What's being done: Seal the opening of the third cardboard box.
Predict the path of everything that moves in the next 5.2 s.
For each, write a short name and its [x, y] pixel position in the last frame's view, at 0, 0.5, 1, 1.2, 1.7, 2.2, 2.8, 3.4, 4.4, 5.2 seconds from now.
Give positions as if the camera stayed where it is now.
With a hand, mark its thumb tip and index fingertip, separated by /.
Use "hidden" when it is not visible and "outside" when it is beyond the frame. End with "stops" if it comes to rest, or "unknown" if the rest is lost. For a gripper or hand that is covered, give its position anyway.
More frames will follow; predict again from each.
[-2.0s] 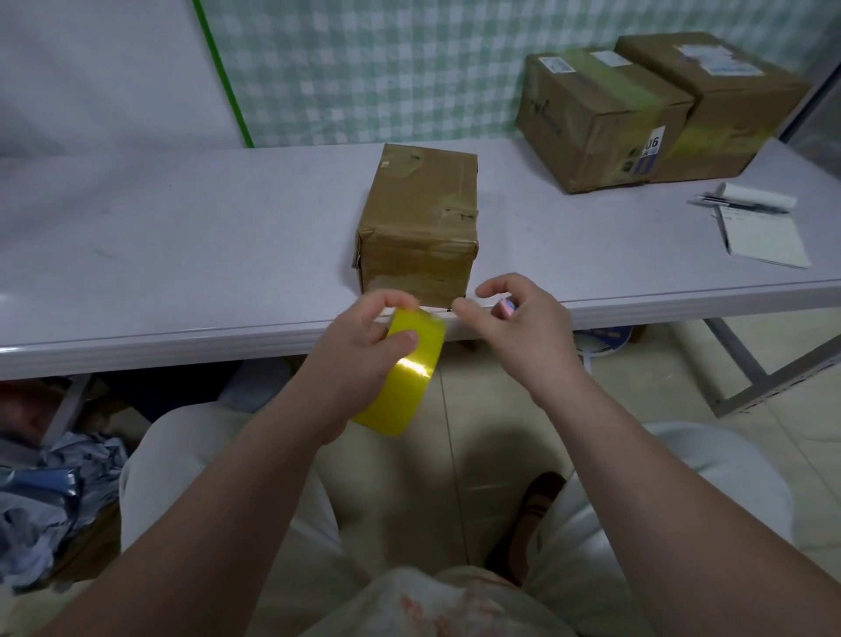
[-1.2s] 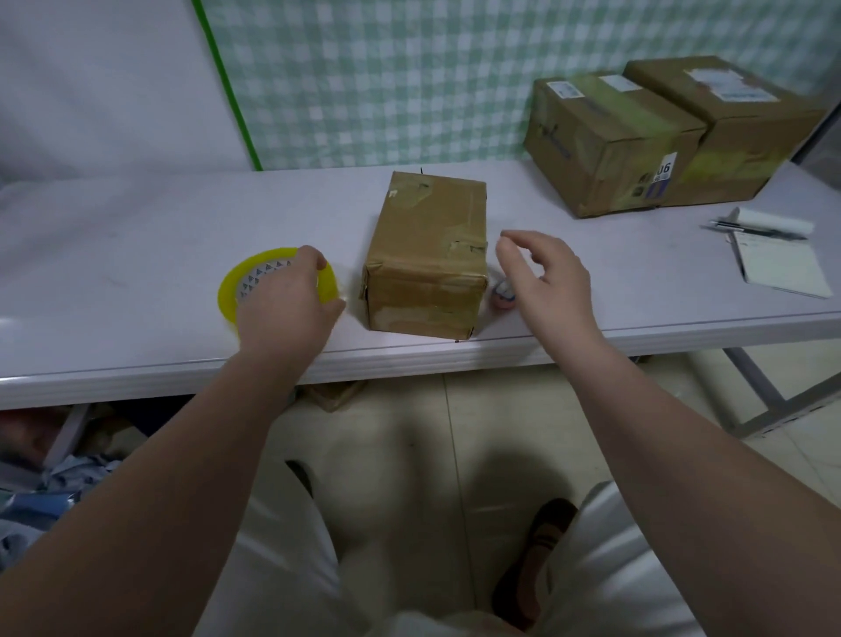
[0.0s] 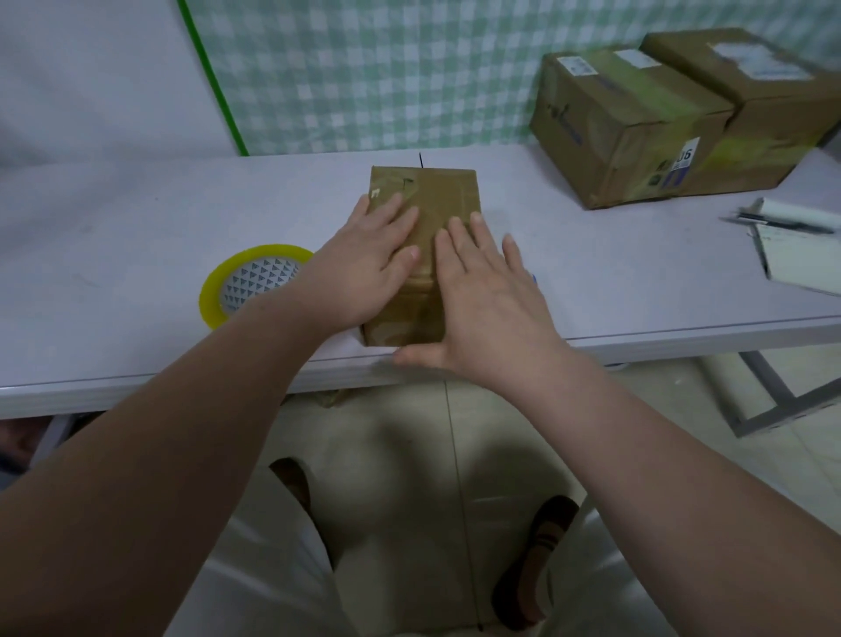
small brown cardboard box: [422, 255] [422, 255] [422, 255] [424, 258] [451, 217] [438, 271] [476, 279] [470, 277] [465, 280] [450, 277]
left hand: [416, 242]/[414, 201] [425, 240]/[414, 206] [418, 240]/[390, 181] [422, 237]/[370, 208] [428, 228]/[398, 160] [476, 216]/[449, 184] [402, 220]/[413, 195] [448, 259]/[406, 215] [457, 317]/[439, 236] [322, 305]/[304, 260]
right hand: [384, 352]/[440, 218] [391, 324]/[436, 197] [445, 298]/[497, 232] [446, 312]/[471, 260] [491, 263]/[482, 267] [518, 255]/[511, 264] [462, 232]/[484, 198] [492, 215]/[447, 181] [519, 175]/[507, 175] [419, 289]/[425, 204]

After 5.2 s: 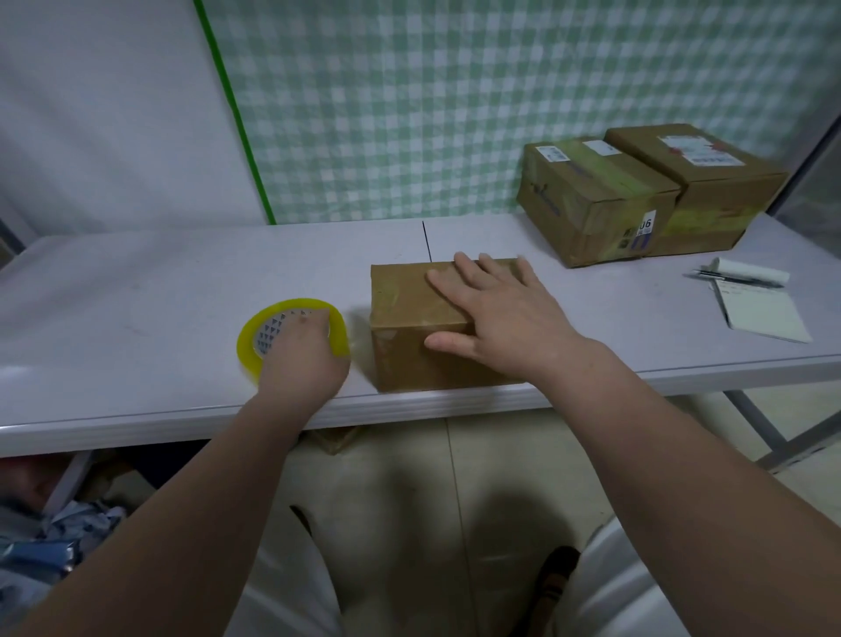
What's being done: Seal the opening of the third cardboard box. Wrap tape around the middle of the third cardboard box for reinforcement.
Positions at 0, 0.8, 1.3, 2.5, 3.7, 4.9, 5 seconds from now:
yellow packing tape roll: [292, 341] [325, 375] [381, 417] [464, 234] [423, 235] stops
left hand: [340, 349]/[326, 311] [343, 334]/[310, 263] [354, 302]/[348, 322] [311, 223]/[331, 216] [342, 317]/[348, 325] [415, 311]/[397, 285] [418, 316]/[409, 297]
right hand: [424, 334]/[428, 266] [370, 315]/[360, 350] [393, 374]/[388, 378] [482, 215]/[427, 132] [449, 251]/[454, 230] [442, 258]/[452, 228] [442, 259]/[453, 232]

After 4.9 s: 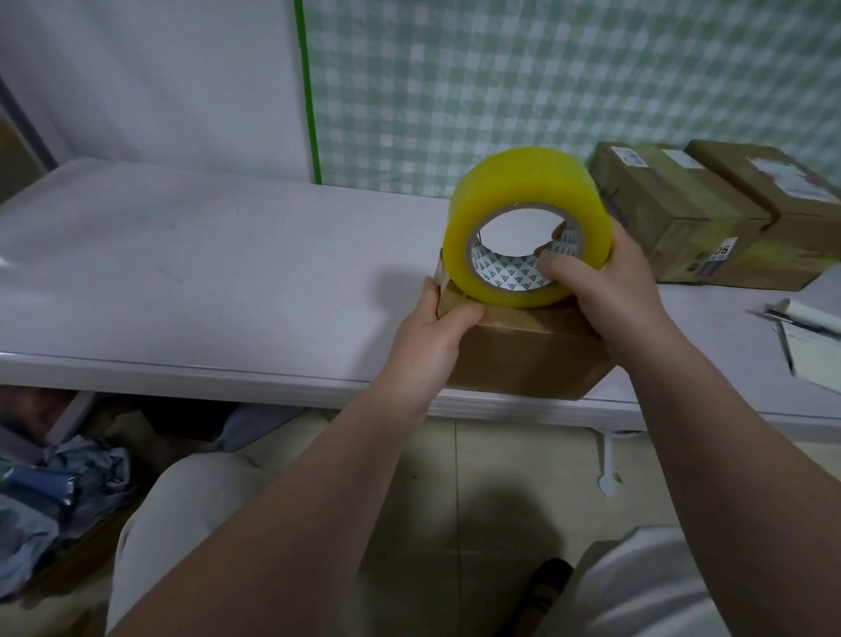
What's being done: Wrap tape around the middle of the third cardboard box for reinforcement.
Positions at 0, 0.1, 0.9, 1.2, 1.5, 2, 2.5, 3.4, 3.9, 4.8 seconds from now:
small brown cardboard box: [526, 335] [522, 336] [529, 328] [529, 328] [486, 326] [461, 326] [463, 323] [472, 324] stops
yellow packing tape roll: [527, 229] [526, 229] [633, 239] [631, 237] [583, 234] [615, 242] [652, 306] [619, 337] [617, 338] [618, 344]
left hand: [490, 308]/[460, 274] [492, 313]/[471, 288] [509, 298]/[481, 244] [526, 310]/[504, 247] [503, 335]/[490, 259] [497, 329]/[487, 261] [494, 329]/[488, 263] [501, 319]/[407, 242] [571, 358]/[480, 264] [581, 353]/[501, 261]
right hand: [530, 254]/[550, 223] [532, 256]/[549, 227] [669, 234]/[687, 164] [627, 270]/[641, 245] [588, 264]/[594, 249] [652, 246]/[657, 221] [704, 302]/[688, 255] [666, 346]/[662, 303] [663, 347]/[663, 302] [662, 353]/[661, 312]

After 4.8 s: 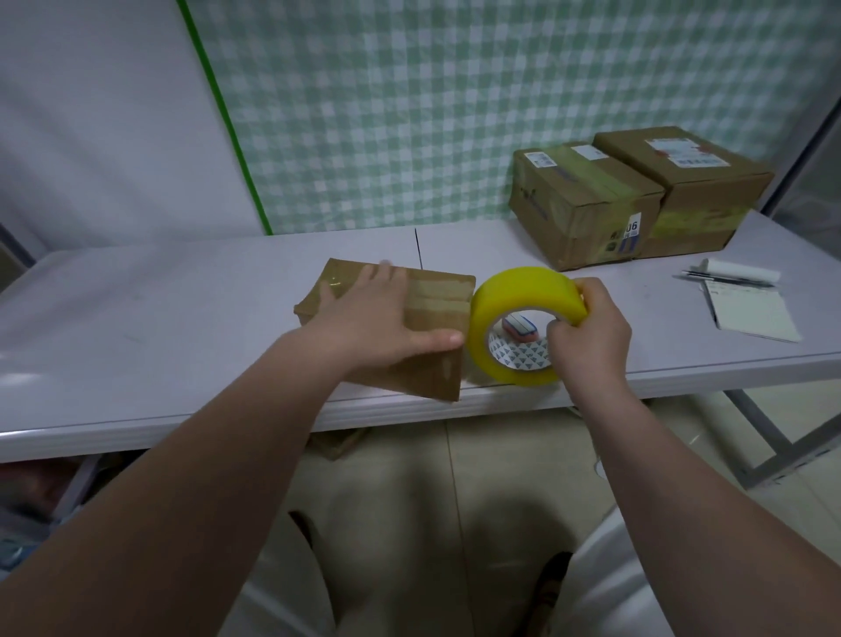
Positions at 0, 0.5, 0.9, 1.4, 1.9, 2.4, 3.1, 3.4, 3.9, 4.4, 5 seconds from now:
small brown cardboard box: [388, 328] [424, 297] [395, 312] [389, 315] [388, 309] [388, 309] [391, 307] [389, 308] [336, 306] [345, 332] [360, 337]
yellow packing tape roll: [527, 327] [536, 214] [370, 178] [386, 182] [525, 214] [520, 277] [514, 285] [512, 284] [402, 208] [292, 241] [342, 243]
left hand: [466, 339]/[410, 274] [488, 291]/[488, 208] [374, 280]/[386, 232] [389, 262]/[365, 222] [380, 262]/[368, 232] [389, 264]/[374, 230] [483, 285]/[444, 223] [454, 282]/[465, 226] [379, 278]/[363, 193] [310, 317]/[302, 278] [327, 310]/[307, 271]
right hand: [564, 328]/[557, 292] [571, 192]/[583, 130] [379, 149]/[397, 84] [424, 185]/[420, 129] [559, 187]/[527, 121] [559, 261]/[536, 198] [555, 271]/[532, 209] [553, 271]/[530, 210] [422, 172]/[397, 103] [283, 214]/[296, 157] [366, 248]/[374, 222]

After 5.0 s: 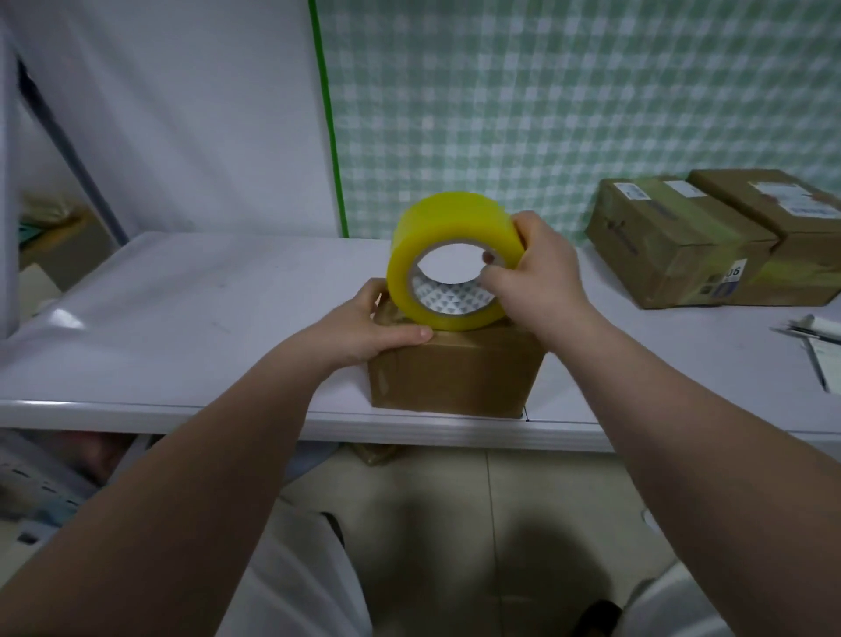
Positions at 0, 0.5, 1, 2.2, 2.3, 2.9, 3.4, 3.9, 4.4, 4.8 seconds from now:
small brown cardboard box: [456, 357] [463, 349] [469, 349] [481, 346] [477, 345] [475, 345] [477, 342] [472, 342] [479, 351] [537, 337]
yellow packing tape roll: [456, 261] [614, 295] [625, 330] [602, 375] [601, 376] [598, 376] [596, 375] [595, 378] [625, 383] [609, 204]
left hand: [432, 327]/[407, 283] [440, 322]/[419, 287] [445, 322]/[428, 288] [471, 315]/[442, 279] [463, 309]/[425, 277] [486, 306]/[424, 276] [586, 356]/[532, 288] [560, 362]/[578, 313] [538, 420]/[599, 310] [564, 319]/[555, 225]
right hand: [482, 269]/[491, 244] [643, 271]/[613, 214] [654, 303]/[620, 253] [606, 353]/[605, 308] [603, 354]/[605, 309] [606, 353]/[603, 311] [615, 353]/[603, 311] [626, 364]/[609, 320] [638, 362]/[630, 299] [644, 150]/[657, 63]

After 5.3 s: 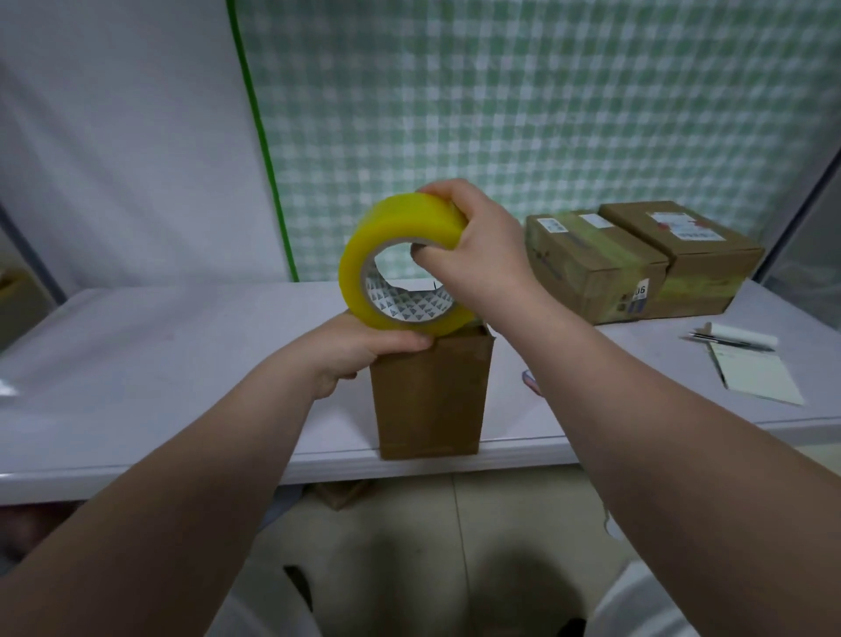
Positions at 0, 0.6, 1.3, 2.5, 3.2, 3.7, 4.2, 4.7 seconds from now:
small brown cardboard box: [430, 384] [435, 373] [434, 370] [455, 336] [446, 358] [430, 374] [430, 371] [437, 366]
yellow packing tape roll: [409, 265] [542, 278] [545, 340] [466, 419] [447, 484] [431, 537] [431, 537] [437, 547]
left hand: [446, 341]/[425, 321] [434, 335]/[421, 296] [441, 345]/[426, 298] [443, 335]/[424, 321] [450, 436]/[460, 429] [433, 488]/[439, 468] [431, 484]/[438, 470] [438, 483]/[444, 466]
right hand: [418, 243]/[417, 191] [555, 250]/[508, 200] [563, 314]/[529, 268] [415, 413]/[447, 355] [435, 398]/[436, 317] [424, 443]/[406, 393] [420, 451]/[406, 387] [425, 421]/[417, 376]

